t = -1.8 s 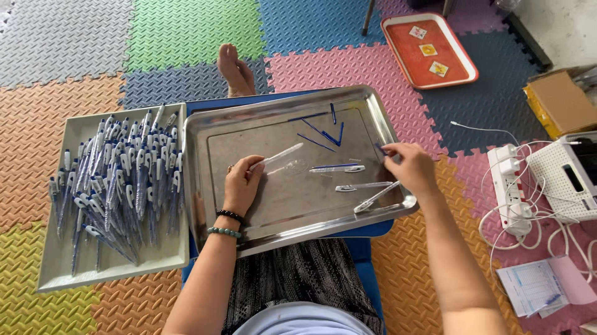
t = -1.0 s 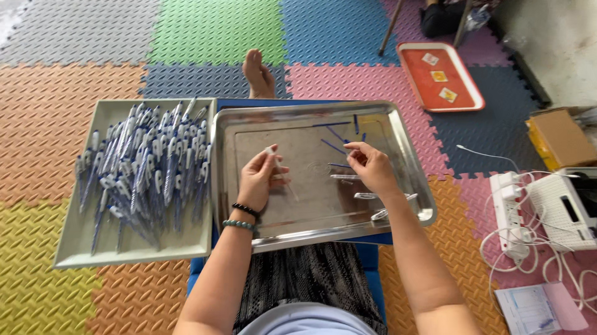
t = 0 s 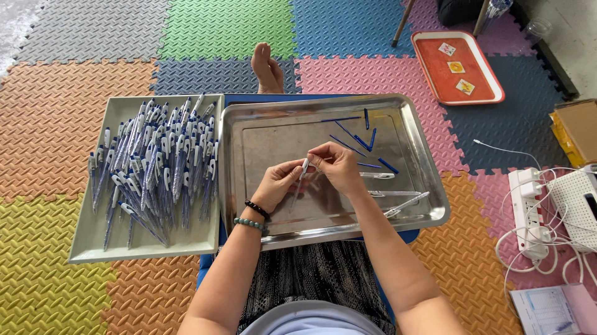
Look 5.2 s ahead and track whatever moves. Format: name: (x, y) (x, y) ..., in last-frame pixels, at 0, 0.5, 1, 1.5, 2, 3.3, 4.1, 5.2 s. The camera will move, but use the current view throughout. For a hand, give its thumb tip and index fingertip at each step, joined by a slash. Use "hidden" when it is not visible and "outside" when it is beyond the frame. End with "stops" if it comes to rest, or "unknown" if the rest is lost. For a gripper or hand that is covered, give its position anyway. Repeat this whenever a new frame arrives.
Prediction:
thin blue ink refill: (368, 165) (352, 163) (347, 155) (327, 153) (322, 157) hidden hidden hidden
short blue pen plunger: (388, 166) (388, 166) (388, 166) (388, 166) (388, 166) (389, 148) (323, 159) (318, 159)
left hand: (300, 167)/(306, 160) (299, 167)/(300, 153) (304, 172)/(306, 159) (308, 178)/(311, 164) (309, 178)/(312, 165) (304, 176)/(309, 162) (307, 179)/(312, 166) (308, 180)/(311, 166)
right hand: (305, 156)/(309, 152) (364, 170)/(363, 163) (361, 145)/(363, 145) (349, 129)/(350, 126) (334, 136)/(340, 131) (392, 154)/(394, 151) (327, 149)/(326, 150) (319, 155)/(321, 149)

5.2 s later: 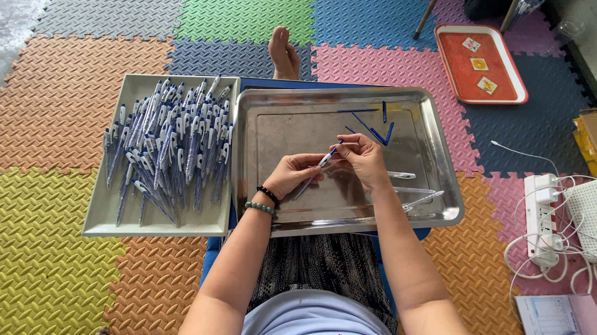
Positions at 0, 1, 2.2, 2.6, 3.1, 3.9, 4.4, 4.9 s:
left hand: (321, 170)/(325, 156) (321, 169)/(324, 156) (318, 164)/(322, 155) (318, 165)/(322, 156) (318, 162)/(322, 154) (317, 164)/(321, 156) (315, 162)/(321, 157) (315, 158)/(321, 151)
right hand: (335, 145)/(337, 138) (340, 143)/(338, 139) (336, 134)/(334, 134) (332, 142)/(330, 139) (331, 146)/(331, 146) (330, 150)/(331, 153) (331, 152)/(330, 150) (337, 148)/(335, 142)

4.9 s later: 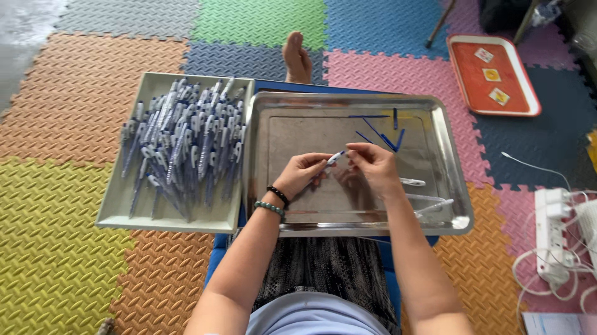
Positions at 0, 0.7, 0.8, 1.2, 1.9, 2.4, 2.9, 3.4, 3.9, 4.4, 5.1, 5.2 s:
clear pen barrel with white clip: (406, 181) (406, 181) (406, 181) (383, 175) (344, 152) (341, 153) (338, 154) (334, 153) (333, 153) (330, 151) (348, 179) (347, 181)
clear pen barrel with white clip: (420, 197) (420, 197) (420, 197) (420, 197) (420, 197) (418, 185) (408, 175) (371, 182) (371, 182) (381, 169) (417, 161) (417, 161)
clear pen barrel with white clip: (431, 208) (431, 208) (431, 208) (431, 208) (431, 208) (423, 192) (413, 183) (373, 186) (373, 186) (382, 174) (426, 165) (426, 165)
short blue pen plunger: (388, 142) (388, 142) (388, 142) (388, 142) (388, 142) (388, 142) (388, 142) (400, 143) (393, 147) stops
left hand: (327, 162)/(333, 155) (199, 138)/(199, 123) (200, 139)/(199, 122) (307, 148)/(313, 141) (329, 163)/(332, 159) (324, 163)/(330, 159) (320, 165)/(325, 153) (318, 164)/(325, 155) (317, 161)/(324, 155) (315, 157)/(322, 155) (341, 182)/(341, 170) (339, 184)/(340, 173)
right hand: (349, 153)/(347, 147) (421, 155)/(421, 151) (417, 159)/(419, 156) (395, 181)/(395, 175) (362, 188)/(366, 187) (432, 188)/(431, 188) (413, 186)/(412, 171) (398, 154)/(398, 146) (418, 158)/(416, 150) (391, 177)/(392, 167) (369, 172)/(368, 164) (389, 162)/(390, 158)

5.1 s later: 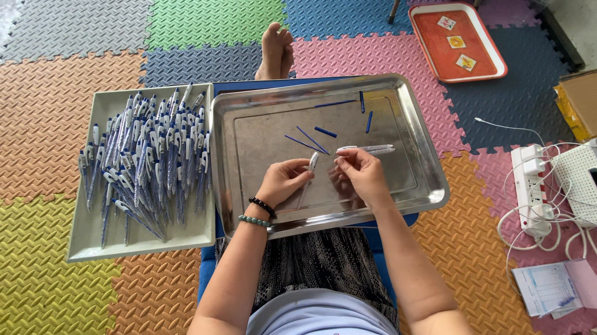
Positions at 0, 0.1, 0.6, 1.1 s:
right hand: (338, 160)/(337, 153) (356, 148)/(356, 143) (352, 149)/(352, 140) (325, 150)/(329, 146)

